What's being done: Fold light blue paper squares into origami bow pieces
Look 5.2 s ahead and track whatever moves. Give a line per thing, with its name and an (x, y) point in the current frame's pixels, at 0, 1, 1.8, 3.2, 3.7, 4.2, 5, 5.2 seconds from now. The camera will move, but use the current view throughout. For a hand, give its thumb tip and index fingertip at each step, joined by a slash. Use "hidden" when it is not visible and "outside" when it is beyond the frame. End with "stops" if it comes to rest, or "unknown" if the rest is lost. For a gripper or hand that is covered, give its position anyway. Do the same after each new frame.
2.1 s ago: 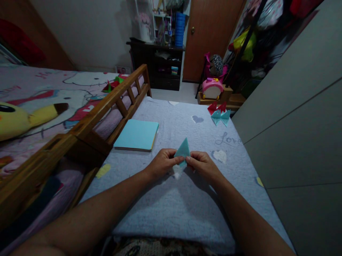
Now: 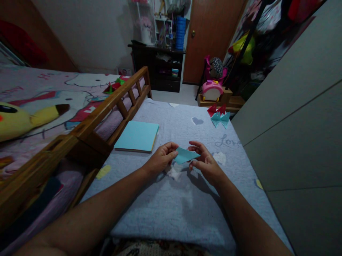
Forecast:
light blue folded origami paper: (184, 155) (184, 162) (185, 162) (186, 159) stops
left hand: (181, 152)/(179, 151) (178, 161)/(185, 152) (181, 164)/(182, 163) (182, 155)/(181, 156) (180, 155)/(182, 156) (181, 163)/(181, 163) (177, 162)/(177, 162) (176, 161)/(175, 163)
right hand: (190, 163)/(190, 144) (189, 162)/(186, 162) (189, 165)/(186, 167) (191, 156)/(191, 149) (190, 156)/(188, 158) (186, 156)/(187, 158) (195, 157)/(192, 145) (196, 157)/(195, 144)

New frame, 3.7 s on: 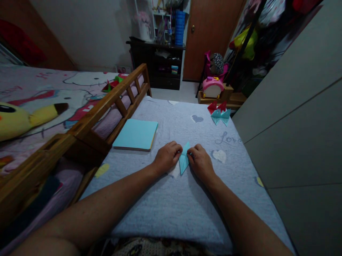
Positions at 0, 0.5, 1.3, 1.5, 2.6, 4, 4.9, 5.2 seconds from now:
light blue folded origami paper: (184, 159) (184, 159) (185, 157) (185, 157) (184, 158) (181, 151) (181, 160) (181, 160)
left hand: (180, 153)/(182, 154) (180, 162)/(180, 161) (176, 161)/(176, 161) (175, 159)/(175, 161) (181, 157)/(184, 157) (183, 152)/(183, 142) (174, 164)/(180, 158) (177, 156)/(176, 159)
right hand: (189, 154)/(187, 156) (186, 154)/(187, 156) (194, 156)/(191, 143) (196, 155)/(195, 142) (190, 156)/(191, 157) (188, 158)/(183, 154) (186, 158)/(183, 159) (187, 155)/(185, 156)

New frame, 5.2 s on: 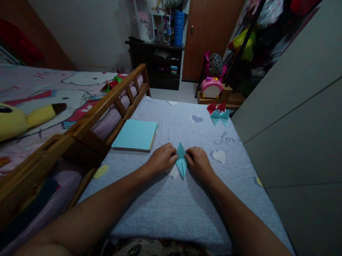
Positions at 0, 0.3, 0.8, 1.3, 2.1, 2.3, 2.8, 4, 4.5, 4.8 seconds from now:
light blue folded origami paper: (181, 160) (181, 159) (181, 160) (181, 161) (182, 160) (182, 160) (181, 159) (183, 150) stops
left hand: (177, 156)/(175, 159) (177, 157)/(175, 156) (176, 156)/(175, 158) (181, 157)/(180, 158) (172, 166)/(176, 166) (170, 166)/(174, 166) (177, 158)/(175, 155) (180, 148)/(177, 151) (180, 148)/(177, 147) (176, 154)/(179, 143)
right hand: (186, 155)/(185, 156) (187, 156)/(186, 152) (185, 155)/(184, 156) (184, 156)/(183, 156) (189, 156)/(187, 139) (191, 155)/(189, 139) (188, 155)/(187, 150) (191, 155)/(191, 146) (192, 156)/(192, 153) (193, 154)/(193, 151)

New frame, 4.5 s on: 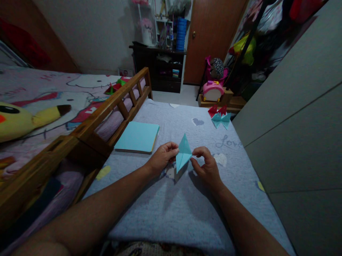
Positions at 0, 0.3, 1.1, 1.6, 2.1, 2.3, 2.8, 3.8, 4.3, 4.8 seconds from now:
left hand: (181, 150)/(179, 150) (178, 157)/(181, 145) (180, 154)/(187, 156) (187, 157)/(186, 157) (187, 156)/(187, 156) (187, 156)/(186, 157) (185, 155)/(184, 155) (187, 156)/(183, 145) (186, 157)/(186, 145) (188, 160)/(186, 150)
right hand: (193, 158)/(194, 156) (195, 156)/(194, 153) (193, 155)/(194, 156) (188, 159)/(187, 158) (187, 158)/(189, 155) (189, 158)/(191, 156) (191, 158)/(189, 152) (187, 161)/(184, 158) (188, 161)/(184, 159) (193, 164)/(186, 160)

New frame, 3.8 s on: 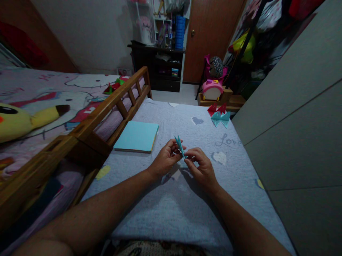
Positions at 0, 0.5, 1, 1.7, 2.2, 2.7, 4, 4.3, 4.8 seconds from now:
light blue folded origami paper: (181, 148) (181, 148) (186, 152) (185, 151) (184, 152) (185, 152) (185, 158) stops
left hand: (187, 154)/(183, 144) (186, 155)/(185, 144) (188, 159)/(185, 149) (188, 163)/(191, 153) (187, 157)/(187, 154) (188, 157)/(184, 156) (180, 159)/(184, 160) (180, 160)/(186, 148) (182, 161)/(186, 147)
right hand: (186, 160)/(184, 157) (187, 160)/(184, 157) (193, 162)/(186, 159) (191, 161)/(186, 160) (189, 164)/(186, 159) (186, 163)/(185, 159) (193, 163)/(186, 160) stops

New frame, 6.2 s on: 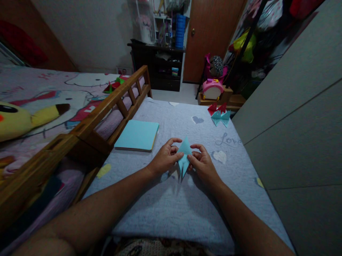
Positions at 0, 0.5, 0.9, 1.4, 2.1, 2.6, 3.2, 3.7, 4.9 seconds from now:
light blue folded origami paper: (184, 156) (184, 157) (185, 161) (185, 153) (189, 152) (186, 157) (185, 161) (186, 165) (185, 166)
left hand: (186, 154)/(182, 143) (188, 157)/(185, 155) (186, 153)/(181, 156) (180, 149)/(175, 146) (185, 160)/(180, 156) (186, 154)/(183, 158) (189, 159)/(189, 161) (192, 159)/(190, 161) (190, 163)/(186, 164)
right hand: (187, 155)/(191, 149) (187, 155)/(189, 157) (185, 157)/(187, 161) (187, 157)/(190, 155) (191, 153)/(192, 150) (189, 154)/(189, 153) (193, 149)/(191, 154) (189, 152)/(188, 154) (189, 149)/(191, 154)

